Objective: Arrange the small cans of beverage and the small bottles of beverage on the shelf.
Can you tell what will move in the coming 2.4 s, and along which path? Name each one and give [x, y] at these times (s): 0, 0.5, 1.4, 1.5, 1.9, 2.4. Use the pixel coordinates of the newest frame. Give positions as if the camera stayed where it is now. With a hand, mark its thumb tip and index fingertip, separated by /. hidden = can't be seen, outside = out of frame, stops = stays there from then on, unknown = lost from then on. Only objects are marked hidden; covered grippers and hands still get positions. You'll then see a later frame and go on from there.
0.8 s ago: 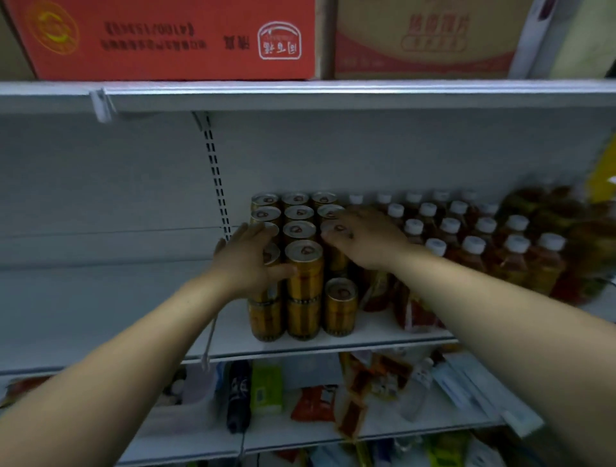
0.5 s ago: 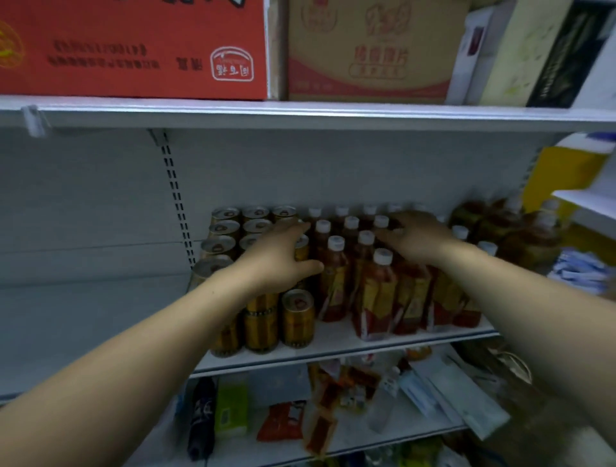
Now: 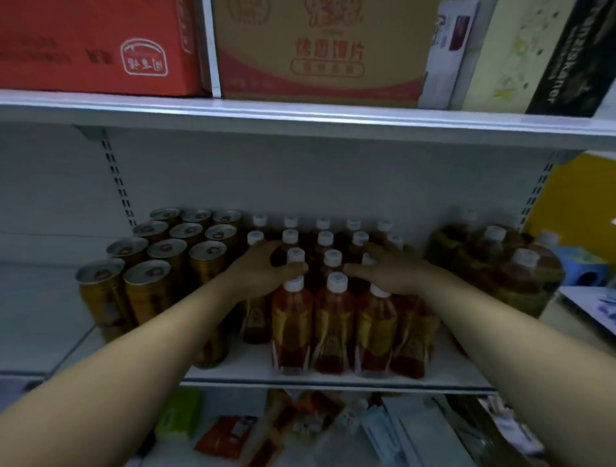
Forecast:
small tea bottle with white cap: [415, 333] [415, 333] [421, 335] [421, 337] [420, 337] [429, 335]
left hand: [308, 266]/[296, 252] [306, 233]/[284, 224] [339, 323]/[309, 265] [340, 322]/[311, 266] [345, 306]/[319, 260] [480, 281]/[454, 241]
right hand: [341, 263]/[358, 237] [344, 234]/[359, 219] [382, 292]/[374, 260] [379, 304]/[373, 260] [380, 302]/[374, 261] [521, 231]/[522, 218]

